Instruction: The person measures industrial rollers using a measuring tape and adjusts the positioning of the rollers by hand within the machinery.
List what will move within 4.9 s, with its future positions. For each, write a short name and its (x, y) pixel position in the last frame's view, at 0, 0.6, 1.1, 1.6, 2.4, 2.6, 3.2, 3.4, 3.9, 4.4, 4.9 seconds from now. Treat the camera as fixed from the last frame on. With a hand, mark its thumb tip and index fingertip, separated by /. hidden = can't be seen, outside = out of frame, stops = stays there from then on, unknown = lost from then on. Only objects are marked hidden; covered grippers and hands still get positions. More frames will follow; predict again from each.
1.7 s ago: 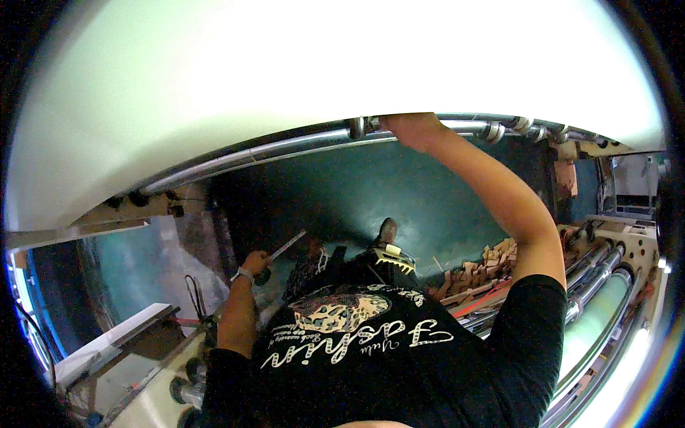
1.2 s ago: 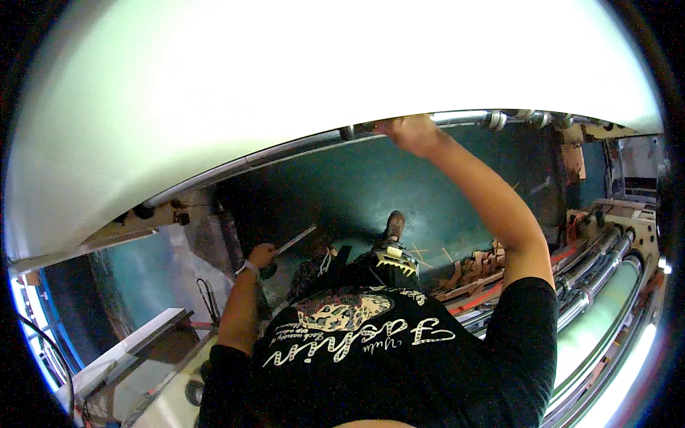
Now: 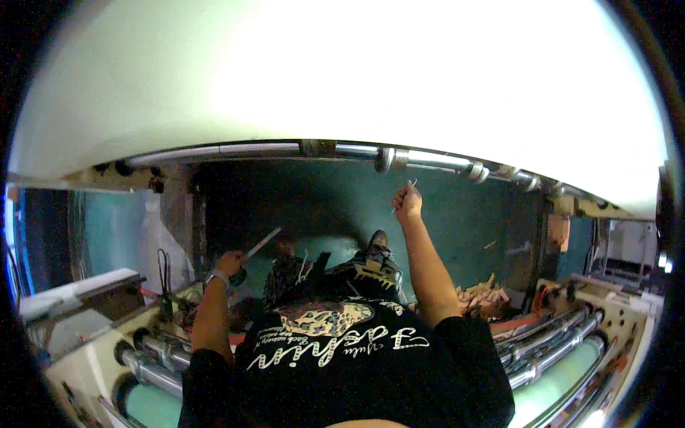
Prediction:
green tape measure: (239, 274) (240, 290) (234, 268) (238, 244) (246, 224) (292, 210) (280, 165) (285, 162) (286, 161) (294, 168) (324, 155)
metal hex key: (405, 196) (369, 175) (325, 172) (324, 170) (345, 173) (388, 177) (505, 181) stops
steel roller collar: (391, 160) (374, 157) (330, 154) (331, 150) (327, 156) stops
left hand: (243, 260)/(241, 265) (245, 273)/(239, 279) (241, 249)/(239, 254) (246, 228)/(243, 232) (257, 209)/(255, 213) (310, 195)/(307, 198) (300, 150)/(297, 151) (307, 151)/(308, 151) (307, 151)/(312, 149) (318, 165)/(307, 141) (323, 162)/(315, 147)
right hand: (410, 179)/(402, 185) (384, 160)/(367, 158) (343, 155)/(325, 153) (344, 153)/(327, 149) (352, 160)/(339, 167) (377, 180)/(376, 179) (503, 176)/(501, 177) stops

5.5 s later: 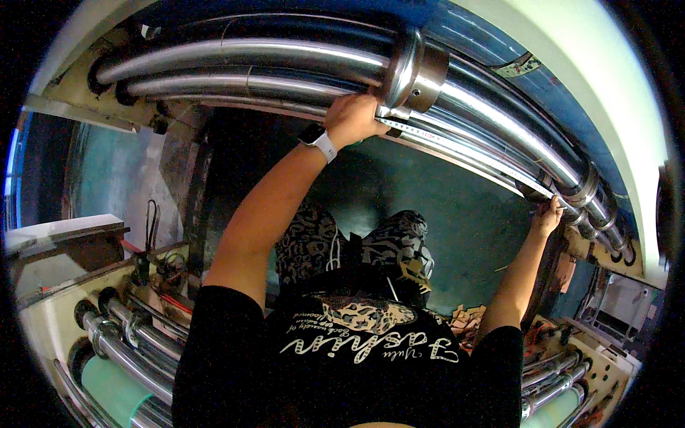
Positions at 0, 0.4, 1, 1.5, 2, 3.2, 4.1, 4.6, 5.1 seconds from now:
green tape measure: (381, 123) (358, 130) (328, 117) (330, 115) (330, 114) (326, 124) (328, 122) (330, 122) (313, 164)
metal hex key: (557, 208) (555, 207) (555, 207) (557, 208) (556, 207) (555, 208) (558, 208) (557, 208) (508, 234)
left hand: (385, 129)/(378, 113) (386, 128)/(377, 104) (366, 107)/(366, 109) (371, 106)/(372, 107) (370, 106)/(372, 107) (364, 112)/(364, 110) (364, 111)/(363, 110) (366, 111)/(365, 111) (335, 160)/(329, 157)
right hand: (558, 195)/(555, 201) (558, 193)/(554, 199) (557, 193)/(555, 200) (557, 197)/(555, 199) (557, 196)/(554, 200) (555, 197)/(552, 203) (557, 196)/(555, 199) (557, 195)/(554, 198) (499, 220)/(503, 223)

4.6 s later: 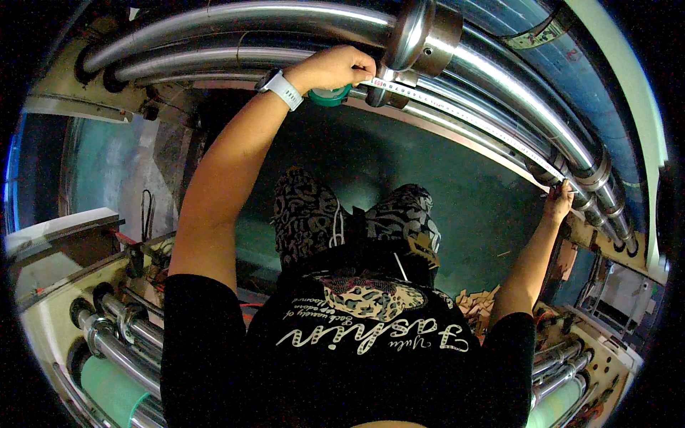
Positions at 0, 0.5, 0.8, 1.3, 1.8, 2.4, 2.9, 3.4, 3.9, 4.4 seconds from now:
green tape measure: (330, 94) (312, 140) (251, 208) (209, 250) (202, 256) (186, 234) (243, 199) (387, 218) (374, 183) (415, 183)
metal hex key: (567, 193) (515, 218) (423, 132) (412, 109) (358, 116) (348, 114) (462, 203) (561, 209) (561, 203) (535, 314)
left hand: (370, 80)/(369, 80) (336, 134)/(329, 132) (261, 201)/(258, 195) (218, 234)/(218, 235) (211, 239)/(212, 238) (199, 221)/(199, 218) (263, 194)/(257, 193) (399, 218)/(393, 215) (377, 181)/(378, 178) (433, 179)/(426, 179)
right hand: (568, 179)/(564, 182) (507, 202)/(511, 206) (418, 136)/(416, 132) (406, 123)/(409, 119) (362, 114)/(348, 105) (354, 108)/(339, 104) (452, 192)/(447, 192) (567, 205)/(558, 203) (569, 194)/(558, 195) (535, 324)/(531, 309)

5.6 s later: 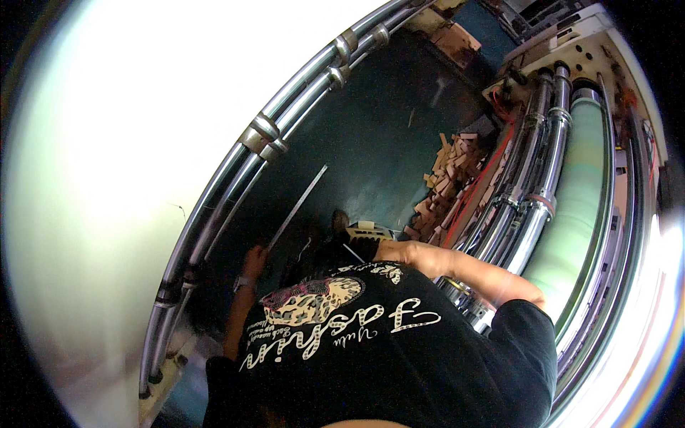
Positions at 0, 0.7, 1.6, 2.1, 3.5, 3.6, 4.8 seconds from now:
green tape measure: (263, 264) (262, 265) (259, 265) (260, 267) (288, 268) (286, 266) (279, 277)
metal hex key: hidden hidden (385, 249) (399, 221) (344, 110) (346, 109) (348, 97)
left hand: (265, 251)/(264, 254) (264, 248)/(262, 254) (262, 251)/(259, 257) (263, 250)/(259, 256) (280, 251)/(278, 246) (280, 249)/(278, 244) (276, 263)/(274, 264)
right hand: (391, 283)/(379, 271) (383, 287)/(375, 268) (392, 269)/(382, 269) (398, 232)/(393, 237) (344, 103)/(341, 105) (345, 102)/(343, 103) (349, 96)/(348, 97)

